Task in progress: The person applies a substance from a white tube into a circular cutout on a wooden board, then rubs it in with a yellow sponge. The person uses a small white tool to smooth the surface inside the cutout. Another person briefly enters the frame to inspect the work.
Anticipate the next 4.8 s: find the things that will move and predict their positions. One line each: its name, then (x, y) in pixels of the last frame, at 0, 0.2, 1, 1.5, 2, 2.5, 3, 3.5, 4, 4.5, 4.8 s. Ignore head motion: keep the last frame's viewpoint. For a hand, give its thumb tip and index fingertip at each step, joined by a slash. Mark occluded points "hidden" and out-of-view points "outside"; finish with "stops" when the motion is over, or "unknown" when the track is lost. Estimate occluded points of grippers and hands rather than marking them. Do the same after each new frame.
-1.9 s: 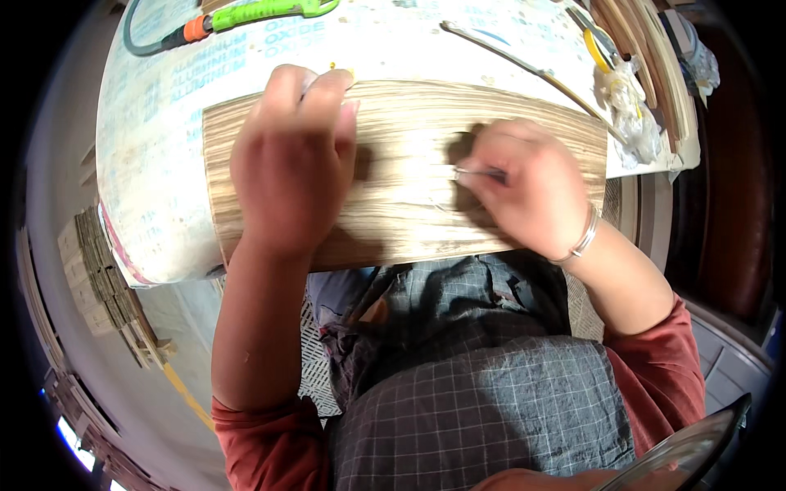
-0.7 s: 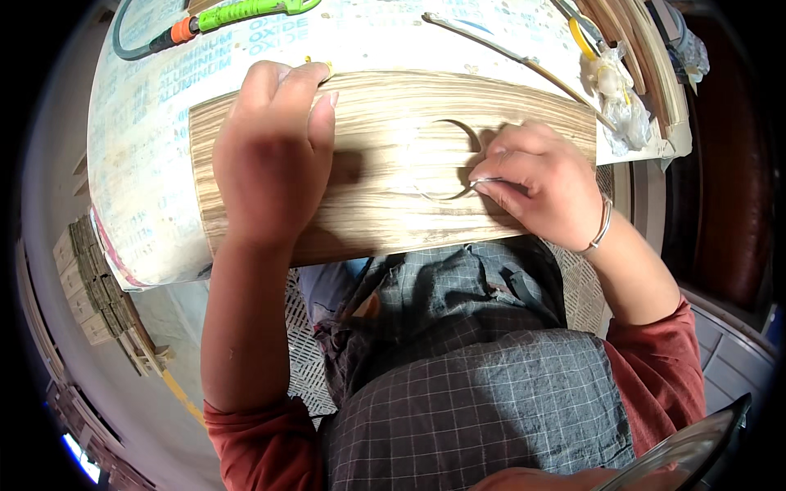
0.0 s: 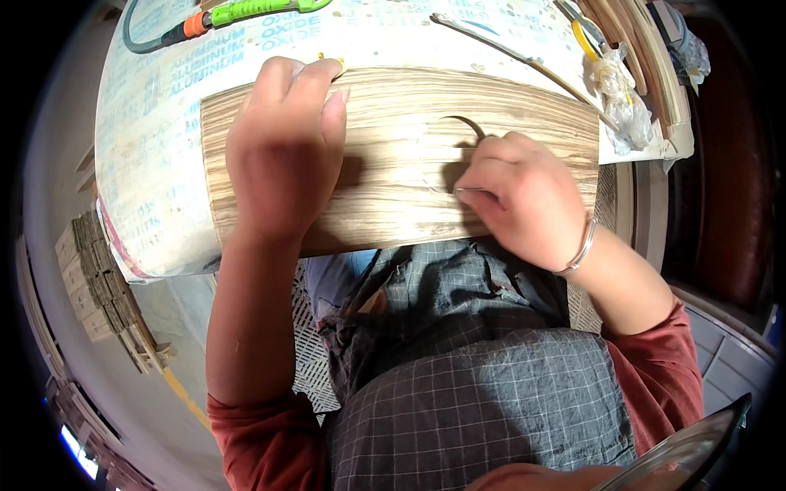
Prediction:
folded pale blue sandpaper: (476, 191) (484, 173) (471, 201) (443, 184) (507, 221) (496, 182) (473, 194) (457, 185) (448, 180) (457, 196) (467, 198)
right hand: (466, 191)/(468, 189) (476, 181)/(477, 169) (473, 215)/(451, 194) (458, 206)/(437, 180) (498, 212)/(456, 175) (469, 188)/(472, 178) (454, 198)/(457, 190) (435, 185)/(445, 182) (435, 181)/(442, 178) (448, 191)/(454, 191) (463, 190)/(465, 194)

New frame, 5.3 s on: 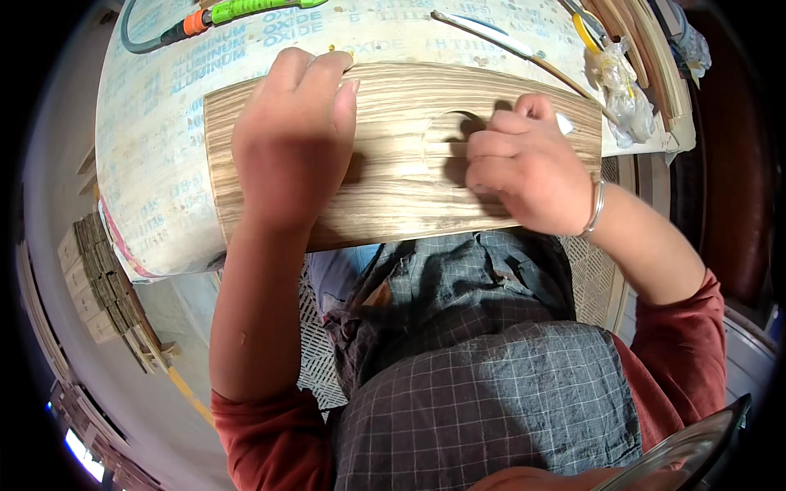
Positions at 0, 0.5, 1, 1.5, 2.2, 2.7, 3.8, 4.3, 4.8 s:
folded pale blue sandpaper: (560, 125) (510, 161) (564, 244) (537, 258) (550, 264) (529, 250) (435, 198) (453, 177) (447, 194)
left hand: (343, 90)/(342, 64) (347, 116)/(351, 95) (497, 252)/(497, 200) (540, 228)/(525, 194) (544, 237)/(530, 192) (528, 221)/(518, 198) (435, 199)/(440, 185) (451, 185)/(458, 175) (443, 199)/(451, 188)
right hand: (485, 178)/(481, 177) (510, 162)/(507, 159) (577, 207)/(561, 187) (552, 238)/(550, 178) (568, 228)/(554, 228) (545, 230)/(532, 216) (462, 68)/(459, 56) stops

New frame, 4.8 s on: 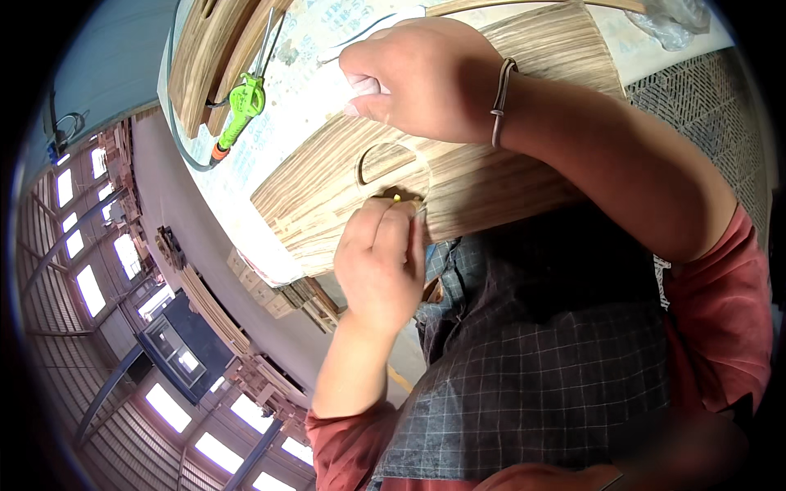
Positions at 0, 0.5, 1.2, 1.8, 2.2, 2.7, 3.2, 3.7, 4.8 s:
folded pale blue sandpaper: (415, 211) hidden hidden (381, 214) (406, 227) hidden hidden hidden (397, 190)
left hand: (416, 214)/(412, 207) (415, 228)/(417, 206) (391, 239)/(398, 213) (392, 216)/(363, 221) (403, 205)/(382, 218) (387, 210)/(357, 212) (386, 190)/(370, 184) (404, 182)/(372, 180) (403, 215)/(392, 177)
right hand: (355, 101)/(366, 77) (358, 100)/(365, 78) (361, 100)/(363, 79) (369, 100)/(376, 91) (368, 100)/(370, 88) (365, 103)/(368, 90) (358, 103)/(359, 81) stops

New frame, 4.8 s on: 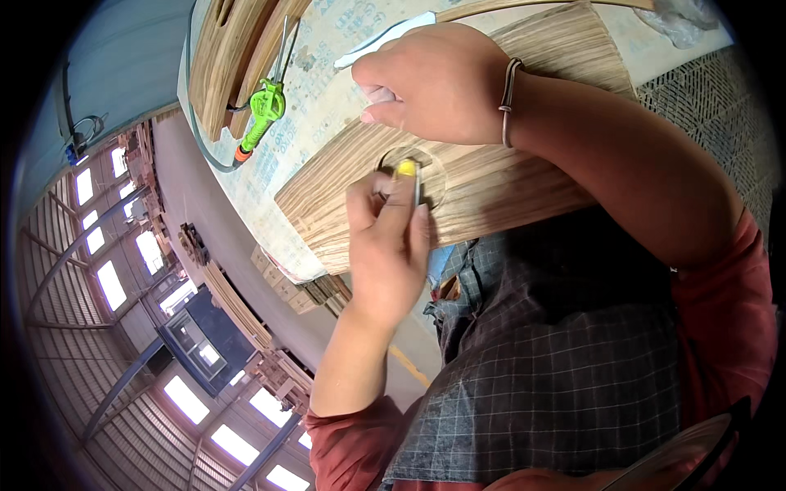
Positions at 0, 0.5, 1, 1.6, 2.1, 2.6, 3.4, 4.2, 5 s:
folded pale blue sandpaper: (415, 190) (421, 189) (363, 165) (368, 187) (369, 201) (409, 166) hidden hidden hidden
left hand: (421, 215)/(410, 178) (413, 210)/(418, 175) (375, 189)/(384, 171) (367, 204)/(374, 181) (366, 231)/(378, 194) (411, 190)/(403, 161) (410, 198)/(407, 163) (379, 194)/(383, 169) (377, 229)/(389, 200)

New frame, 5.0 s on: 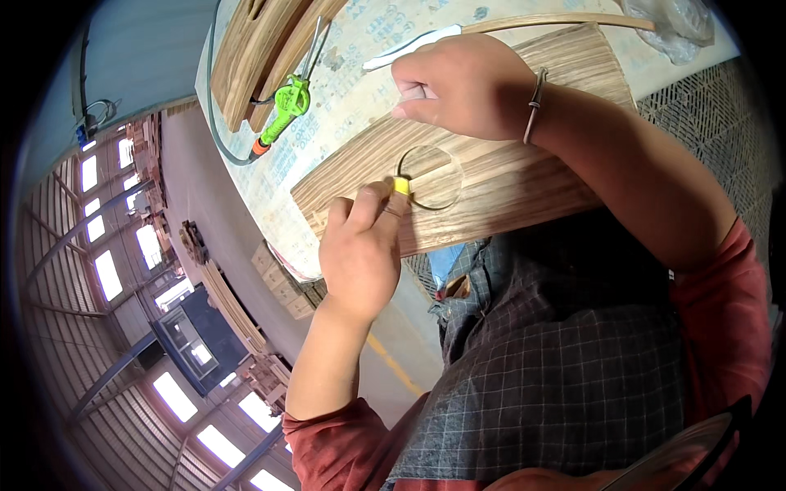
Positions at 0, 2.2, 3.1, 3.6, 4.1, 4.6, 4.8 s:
brown wooden board with round cutout: (255, 27) (255, 27) (266, 15) (285, 113) (419, 213) (392, 169) (392, 168)
folded pale blue sandpaper: hidden hidden (337, 172) (309, 202) (328, 297) (411, 293) (432, 278)
left hand: (390, 227)/(403, 199) (414, 254)/(413, 234) (344, 180)/(331, 161) (292, 210)/(288, 194) (307, 301)/(304, 279) (390, 296)/(385, 269) (434, 279)/(413, 251)

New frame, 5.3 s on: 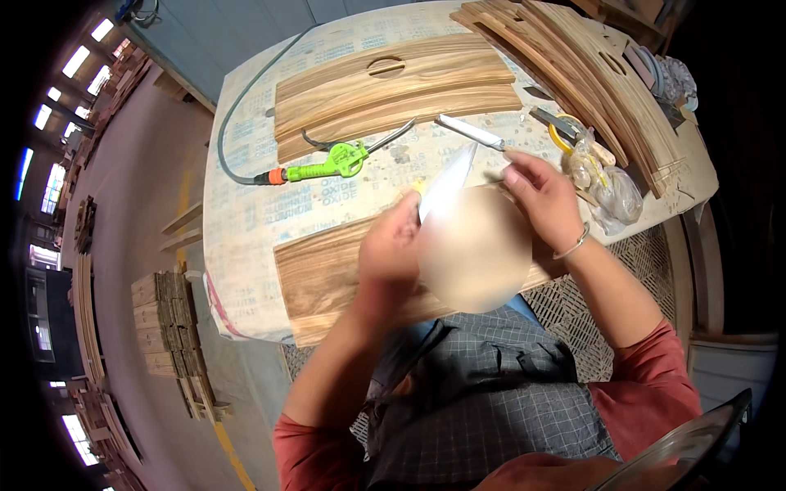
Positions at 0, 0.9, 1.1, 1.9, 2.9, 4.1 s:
folded pale blue sandpaper: (447, 184) (452, 168) stops
thin wooden stick: (513, 152) (520, 282) (502, 336) (513, 369) (506, 355) (514, 374)
white sandpaper wrap: (470, 131) (440, 220) (448, 276) (451, 334) (458, 352) (455, 356)
left hand: (437, 226)/(424, 199) (446, 219)/(457, 208) (460, 277)/(461, 263) (445, 300)/(441, 302) (457, 330)/(453, 317) (452, 329)/(441, 306)
right hand: (504, 178)/(501, 160) (489, 243)/(488, 245) (485, 274)/(465, 289) (478, 331)/(472, 305) (478, 322)/(478, 293) (487, 334)/(483, 325)

